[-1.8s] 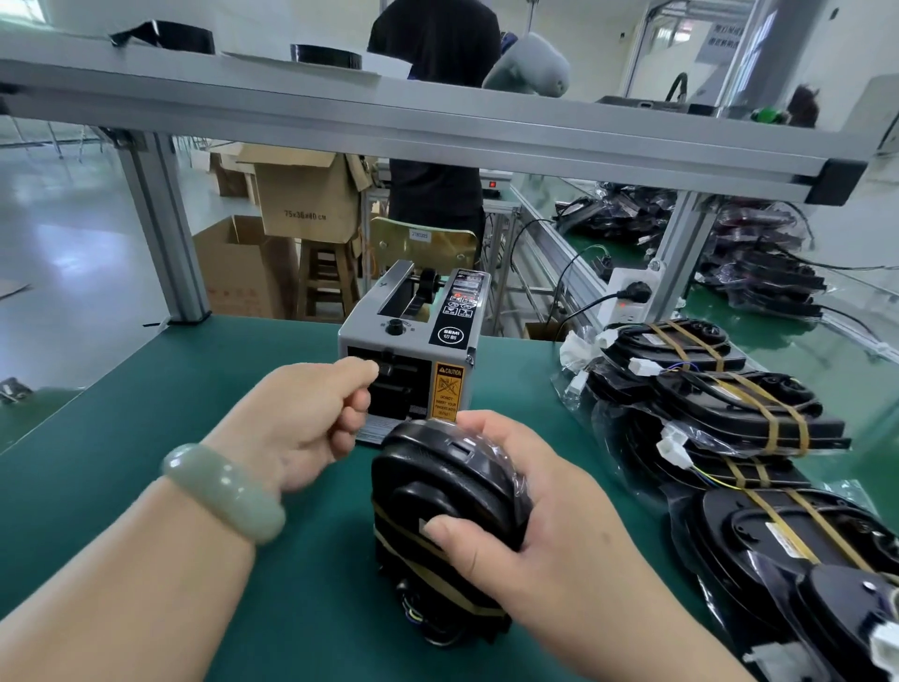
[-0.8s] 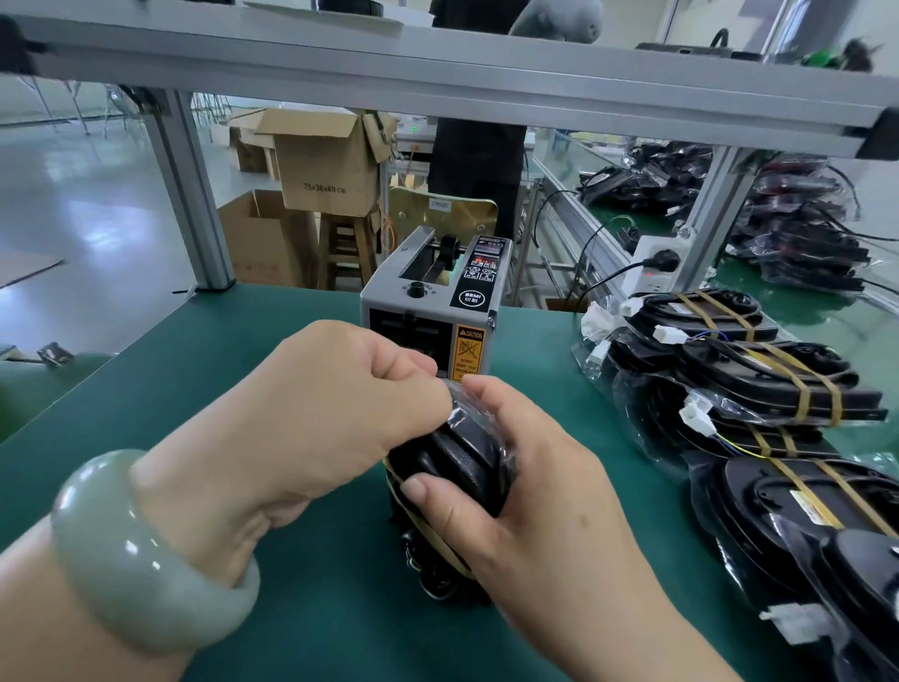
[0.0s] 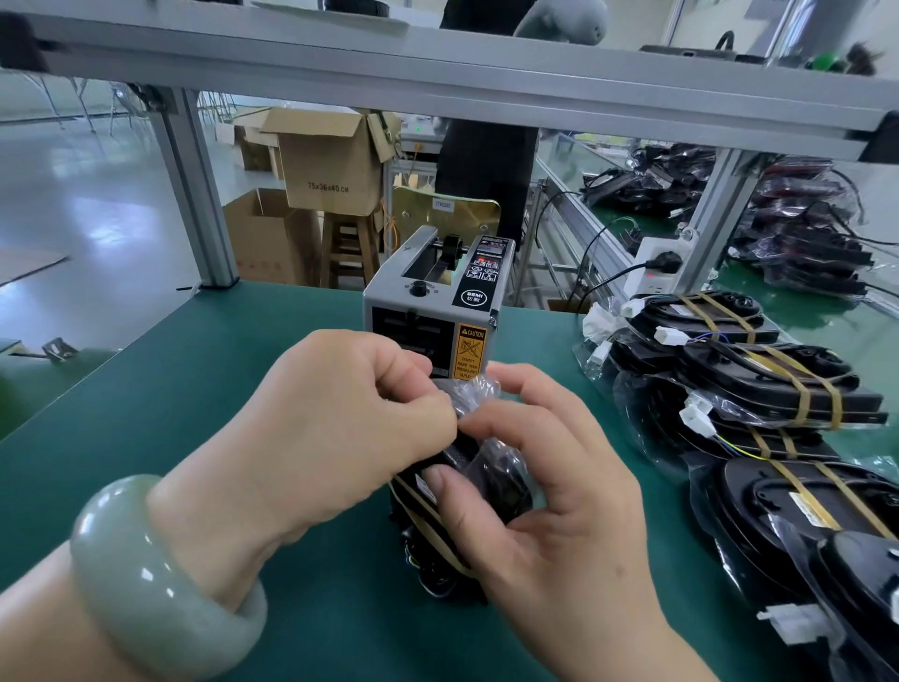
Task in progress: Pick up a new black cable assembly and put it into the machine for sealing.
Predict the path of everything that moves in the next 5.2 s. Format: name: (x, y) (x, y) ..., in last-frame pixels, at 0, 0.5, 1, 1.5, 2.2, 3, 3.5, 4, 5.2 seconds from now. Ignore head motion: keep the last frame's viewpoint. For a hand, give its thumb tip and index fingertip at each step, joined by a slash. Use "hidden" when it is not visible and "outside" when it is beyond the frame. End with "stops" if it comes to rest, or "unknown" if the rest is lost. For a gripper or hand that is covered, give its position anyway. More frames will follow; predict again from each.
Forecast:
bagged black and red lamp assembly with cable and rubber bands: (457, 485) (454, 484) (457, 484) (465, 454) (502, 507) (508, 497) (509, 499) (507, 504) (507, 508)
left hand: (443, 409)/(455, 409) (485, 396)/(444, 362) (511, 399)/(479, 348) (412, 345)/(421, 307) (473, 419)/(478, 428) (400, 355)/(406, 363) (402, 337)/(402, 347) (426, 331)/(420, 350) (452, 441)/(444, 486)
right hand: (436, 470)/(452, 415) (440, 459)/(459, 415) (429, 488)/(488, 383) (478, 508)/(476, 440) (469, 521)/(483, 384) (485, 484)/(446, 387) (482, 485)/(454, 404) (487, 507)/(458, 408) (462, 490)/(477, 448)

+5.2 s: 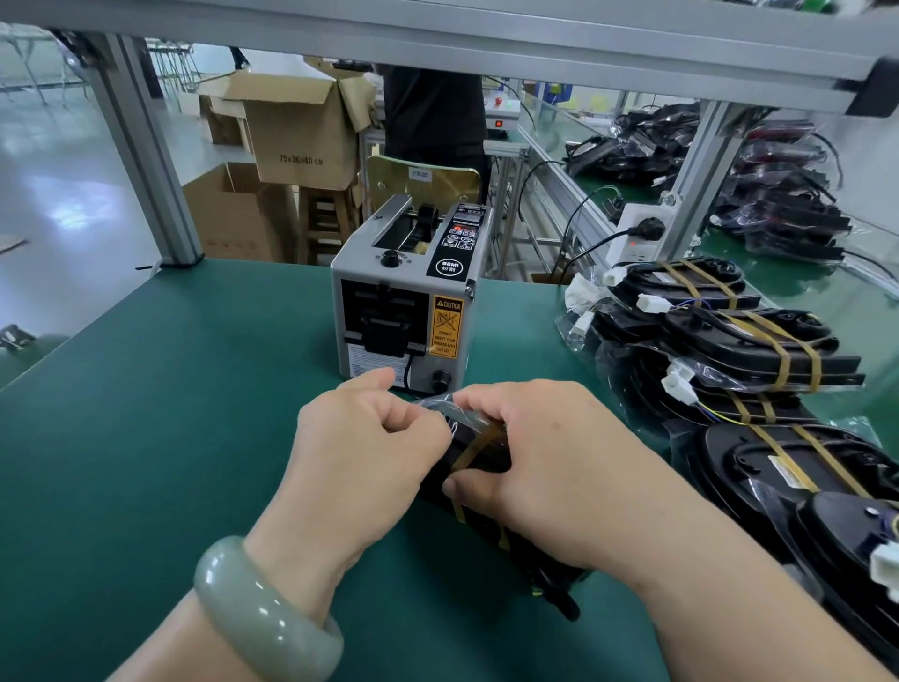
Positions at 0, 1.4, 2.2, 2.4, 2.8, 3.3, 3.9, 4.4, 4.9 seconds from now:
bagged black and red lamp assembly with cable and rubber bands: (485, 485) (484, 476) (468, 458) (466, 459) (471, 459) (469, 452) (490, 478) (486, 459) (497, 469)
left hand: (427, 418)/(419, 465) (418, 370)/(428, 386) (368, 328)/(376, 337) (375, 312)/(375, 326) (375, 309)/(375, 320) (435, 345)/(423, 370) (487, 445)/(501, 454) (468, 415)/(491, 421) (519, 449)/(541, 434)
right hand: (437, 468)/(452, 424) (459, 497)/(477, 338) (504, 544)/(518, 438) (501, 548)/(514, 439) (494, 543)/(507, 452) (475, 533)/(498, 447) (438, 529)/(489, 426) (490, 494)/(499, 428) (514, 468)/(505, 443)

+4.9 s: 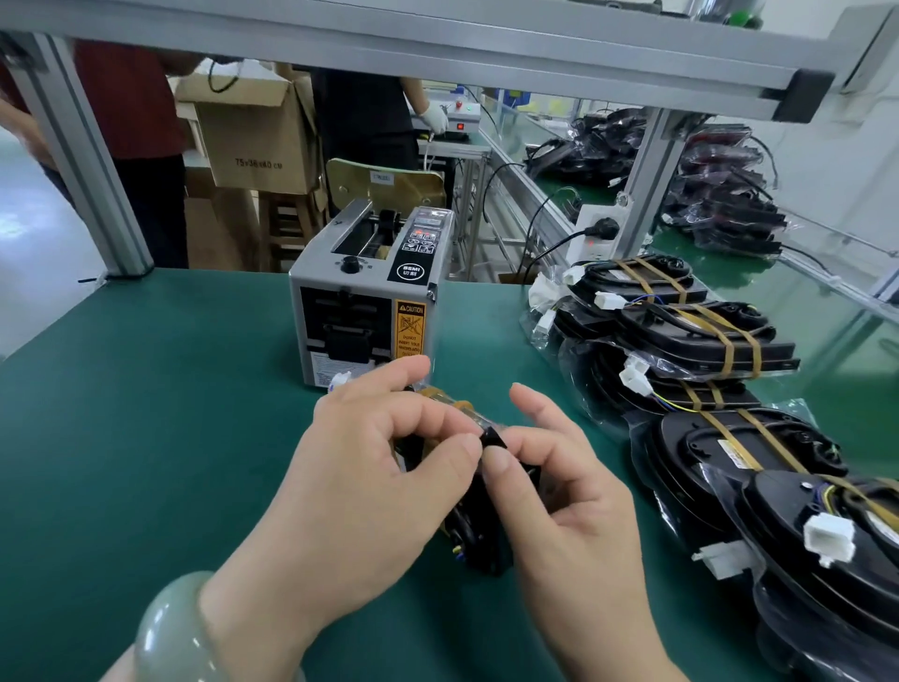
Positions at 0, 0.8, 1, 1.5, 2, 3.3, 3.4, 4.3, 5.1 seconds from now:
bagged black and red lamp assembly with cable and rubber bands: (461, 471) (463, 468) (457, 483) (456, 467) (456, 474) (457, 474) (459, 474) (462, 461) (437, 451)
left hand: (480, 450)/(502, 434) (485, 387)/(472, 414) (466, 421)/(466, 447) (475, 446)/(444, 480) (473, 439)/(457, 472) (478, 436)/(486, 430) (466, 421)/(472, 441) (511, 441)/(486, 402) (412, 388)/(460, 356)
right hand: (478, 469)/(468, 444) (459, 504)/(488, 400) (430, 523)/(459, 436) (433, 512)/(469, 431) (427, 518)/(466, 433) (468, 504)/(460, 431) (448, 527)/(462, 427) (461, 515)/(465, 438) (407, 547)/(449, 442)

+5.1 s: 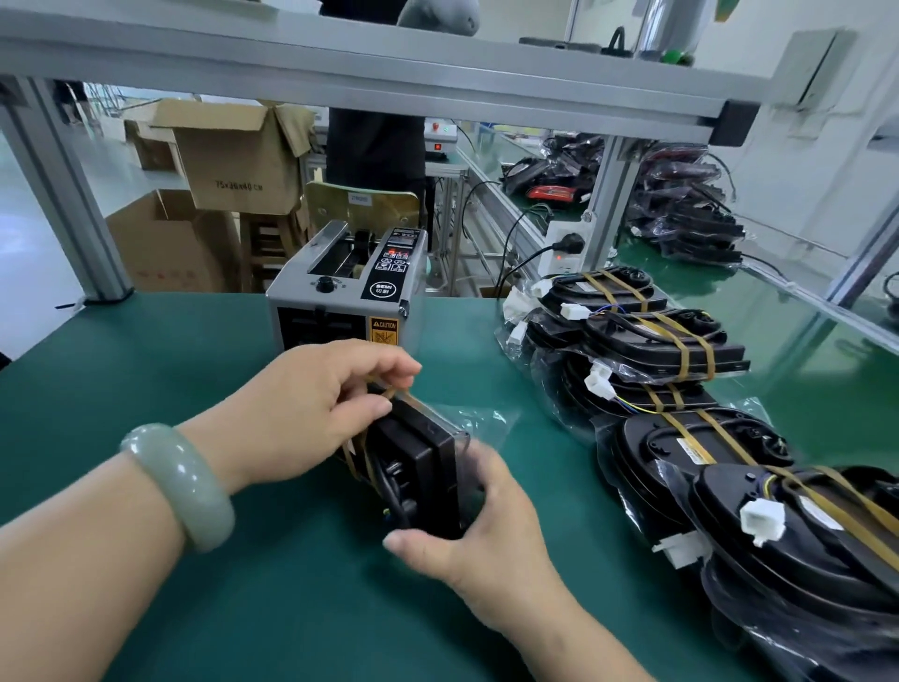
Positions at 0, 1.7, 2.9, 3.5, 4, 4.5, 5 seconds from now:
bagged black and red lamp assembly with cable and rubber bands: (407, 457) (383, 450) hidden hidden hidden hidden hidden
left hand: (384, 399)/(425, 367) (316, 507)/(318, 392) unknown
right hand: (379, 550)/(419, 448) (395, 555)/(406, 462) unknown

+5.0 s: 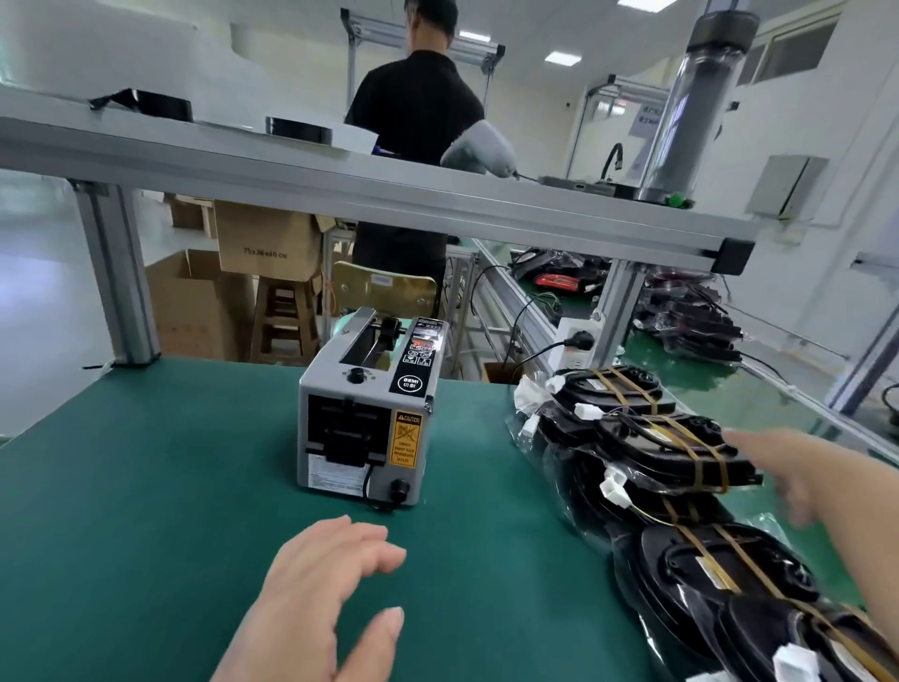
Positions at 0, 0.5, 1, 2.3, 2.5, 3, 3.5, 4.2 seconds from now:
bagged black lamp assembly with cable and rubber bands: (674, 450) (666, 417) (475, 554) (419, 537) (421, 534) (426, 536) (424, 538) (407, 540)
left hand: (393, 622)/(405, 533) (329, 590)/(348, 536) (427, 547)/(427, 415) (321, 428)/(328, 439) (334, 425)/(332, 444) (343, 434)/(343, 433) (343, 426)/(338, 435) (356, 438)/(370, 448)
right hand: (717, 437)/(748, 454) (700, 390)/(712, 393) (541, 600)/(536, 483) (397, 596)/(455, 474) (398, 587)/(454, 476) (400, 594)/(460, 474) (396, 592)/(457, 476) (396, 575)/(424, 474)

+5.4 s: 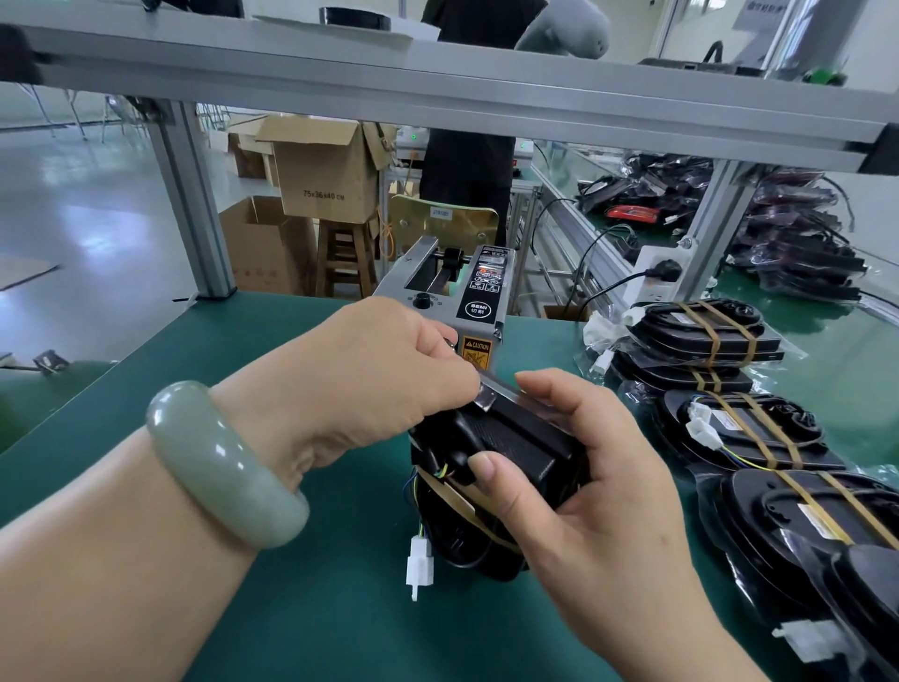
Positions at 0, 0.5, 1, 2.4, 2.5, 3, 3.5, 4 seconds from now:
left hand: (470, 378)/(452, 412) (472, 377)/(444, 420) (484, 381)/(494, 386) (477, 368)/(458, 405) (476, 375)/(455, 406) (473, 363)/(464, 399) (475, 374)/(449, 408) (466, 375)/(449, 418)
right hand: (476, 465)/(506, 371) (484, 454)/(494, 382) (484, 445)/(482, 389) (461, 473)/(526, 409) (459, 472)/(524, 415) (455, 475)/(519, 410) (463, 459)/(509, 380) (470, 448)/(478, 391)

